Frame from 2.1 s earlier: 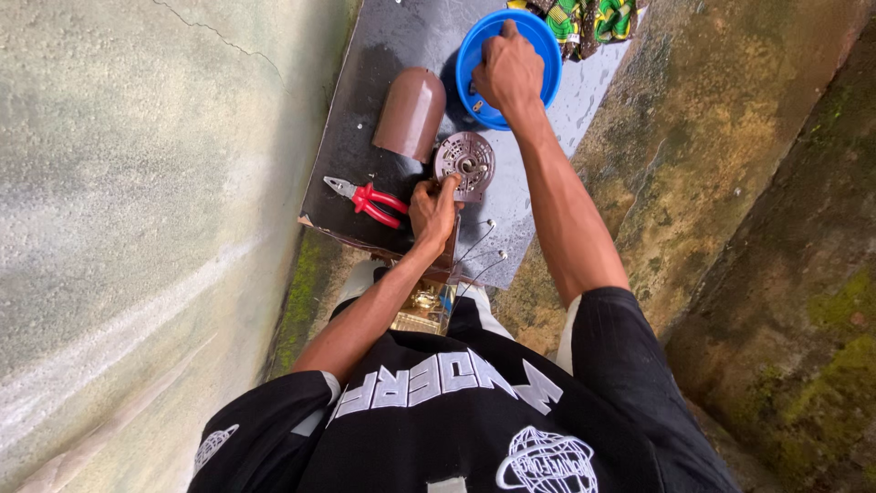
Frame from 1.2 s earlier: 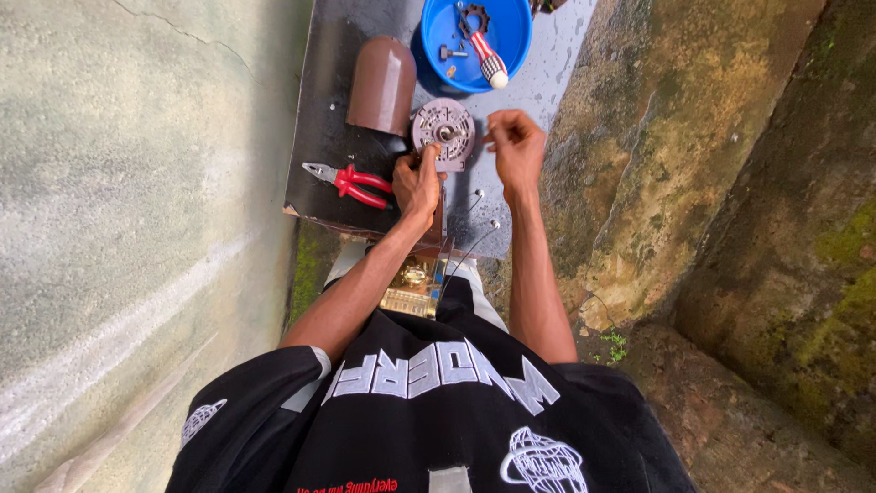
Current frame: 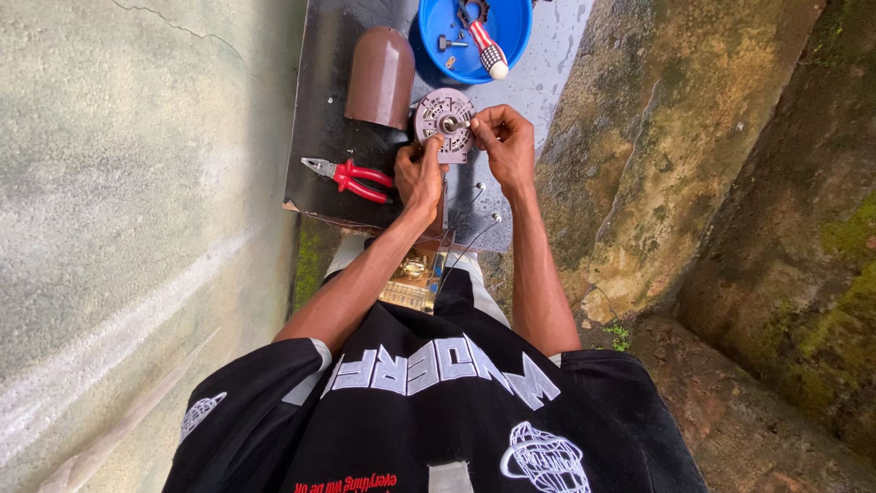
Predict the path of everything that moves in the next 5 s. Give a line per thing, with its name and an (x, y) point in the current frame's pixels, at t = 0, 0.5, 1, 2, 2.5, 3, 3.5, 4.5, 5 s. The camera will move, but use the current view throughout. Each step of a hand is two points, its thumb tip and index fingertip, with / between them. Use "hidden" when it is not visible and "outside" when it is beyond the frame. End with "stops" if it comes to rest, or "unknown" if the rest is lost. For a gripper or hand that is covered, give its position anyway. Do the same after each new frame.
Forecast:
red and white screwdriver: (483, 41) (483, 41) (483, 41) (483, 41) (483, 41) (483, 41) (483, 41) (508, 21) (539, 112)
right hand: (473, 121)/(475, 122) (479, 124)/(478, 118) (481, 122)/(480, 120) (475, 128)/(474, 128) (476, 125)/(477, 123) (470, 128)/(471, 127) (472, 126)/(481, 127) (510, 31)/(509, 12) (551, 108)/(556, 96)

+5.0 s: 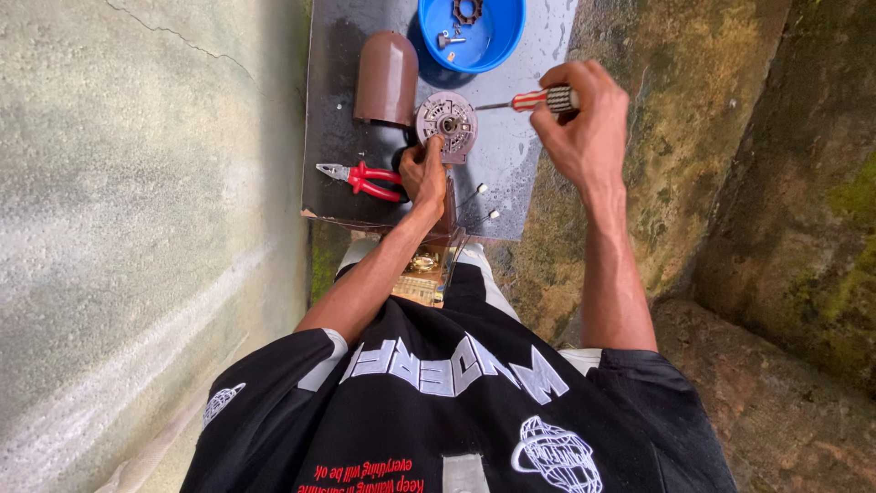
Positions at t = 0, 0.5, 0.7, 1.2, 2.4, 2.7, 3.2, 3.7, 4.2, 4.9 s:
red and white screwdriver: (534, 100) (512, 117) (513, 119) (492, 124) (503, 114) stops
right hand: (546, 97)/(551, 85) (517, 117)/(527, 105) (517, 119)/(527, 105) (489, 118)/(499, 98) (492, 110)/(509, 81) (495, 107)/(508, 81) (493, 113)/(529, 73) (501, 106)/(534, 80) (512, 118)/(522, 87) (503, 109)/(518, 78)

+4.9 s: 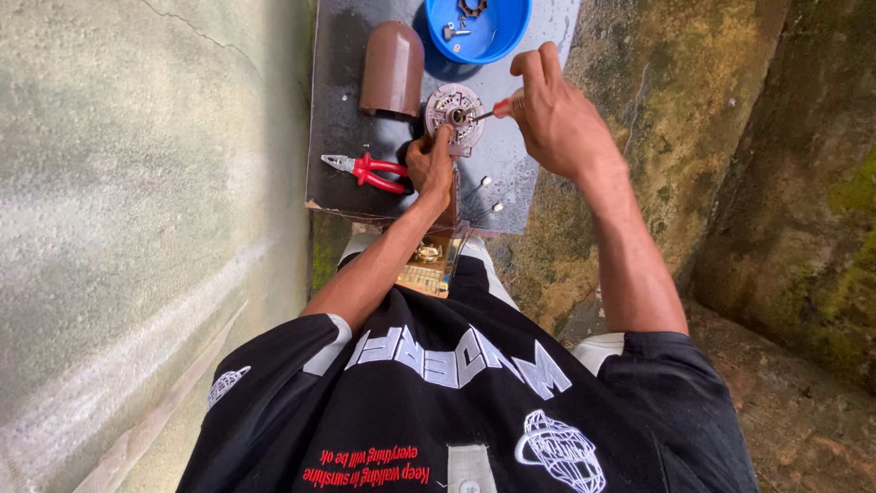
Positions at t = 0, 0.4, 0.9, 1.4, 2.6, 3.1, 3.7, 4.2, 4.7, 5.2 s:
red and white screwdriver: (506, 107) (495, 107) (503, 103) (504, 105) (505, 102) (505, 104) (505, 109) (500, 106) (500, 109) (572, 17)
right hand: (503, 99)/(518, 67) (495, 97)/(526, 80) (497, 95)/(512, 67) (488, 100)/(514, 68) (506, 93)/(522, 64) (495, 103)/(518, 63) (507, 111)/(518, 102) (493, 106)/(519, 99) (500, 95)/(518, 102) (578, 30)/(586, 4)

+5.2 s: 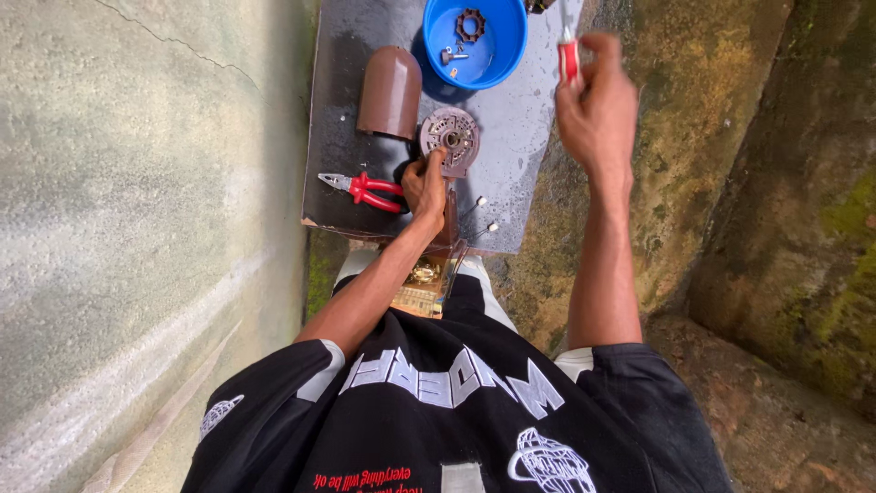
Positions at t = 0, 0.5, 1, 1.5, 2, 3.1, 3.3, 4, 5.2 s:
red and white screwdriver: (569, 62) (542, 68) (535, 54) (524, 42) (538, 43) (480, 175) (476, 177) hidden (476, 164)
small metal screw: hidden hidden hidden hidden (457, 18) (467, 131) (464, 132) (462, 109) (458, 111)
left hand: (440, 149)/(444, 163) (436, 152)/(443, 160) (443, 148)/(440, 159) (438, 144)/(438, 154) (419, 142)/(438, 151) (418, 143)/(431, 160) (416, 143)/(428, 160) stops
right hand: (575, 74)/(583, 50) (490, 43)/(482, 25) (483, 42)/(460, 26) (476, 22)/(476, 26) (476, 35)/(477, 24) (464, 120)/(466, 129) (463, 120)/(465, 132) (465, 108)/(470, 103) (459, 115)/(460, 113)

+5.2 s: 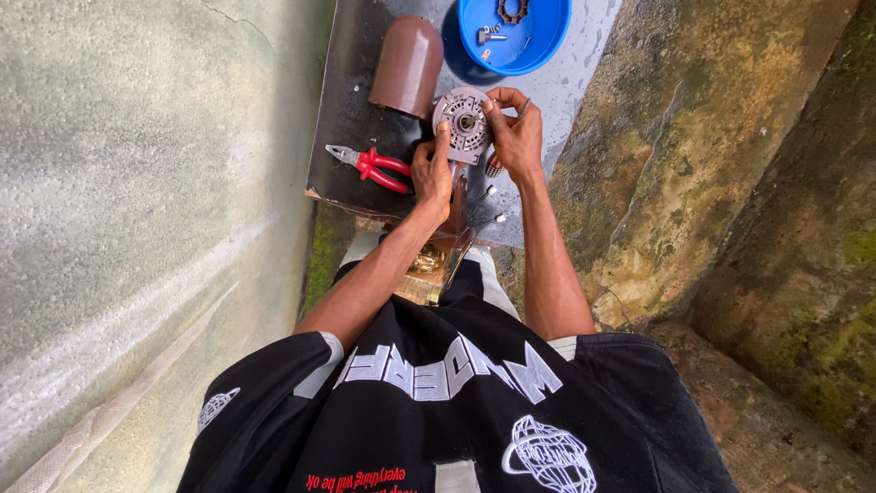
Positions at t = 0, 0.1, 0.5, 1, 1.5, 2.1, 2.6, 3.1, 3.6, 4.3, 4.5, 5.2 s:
red and white screwdriver: (498, 156) (499, 156) (485, 129) (463, 89) (463, 91) (462, 76) (515, 96) (518, 107) (562, 66) (522, 100) (514, 95) (485, 98)
small metal screw: (485, 99) (487, 98) (505, 90) hidden hidden (455, 113) stops
right hand: (485, 103)/(486, 101) (488, 103)/(487, 100) (513, 87)/(508, 82) (460, 104)/(456, 102) (460, 111)/(464, 100) (460, 108)/(457, 97) (459, 105)/(460, 99) (456, 107)/(462, 95) outside (510, 112)/(510, 53) (517, 109)/(515, 76) (487, 102)/(491, 87)

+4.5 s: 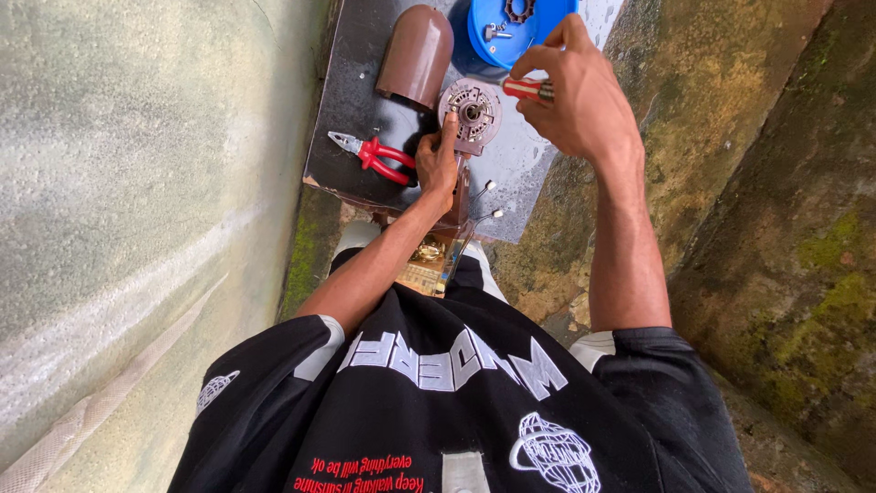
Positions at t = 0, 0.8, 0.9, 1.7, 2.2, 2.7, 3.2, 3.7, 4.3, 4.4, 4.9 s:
red and white screwdriver: (523, 89) (495, 89) (495, 91) (496, 89) (500, 90) (497, 87) (494, 84) (497, 79) (484, 90) (490, 91) (492, 90)
right hand: (525, 103)/(525, 70) (497, 93)/(502, 78) (496, 95)/(500, 81) (496, 89)/(509, 77) (500, 89)/(515, 78) (462, 70)/(483, 53) (488, 80)/(496, 35) (475, 73)/(504, 26) (481, 65)/(508, 30) (487, 98)/(488, 49) (499, 74)/(524, 36)

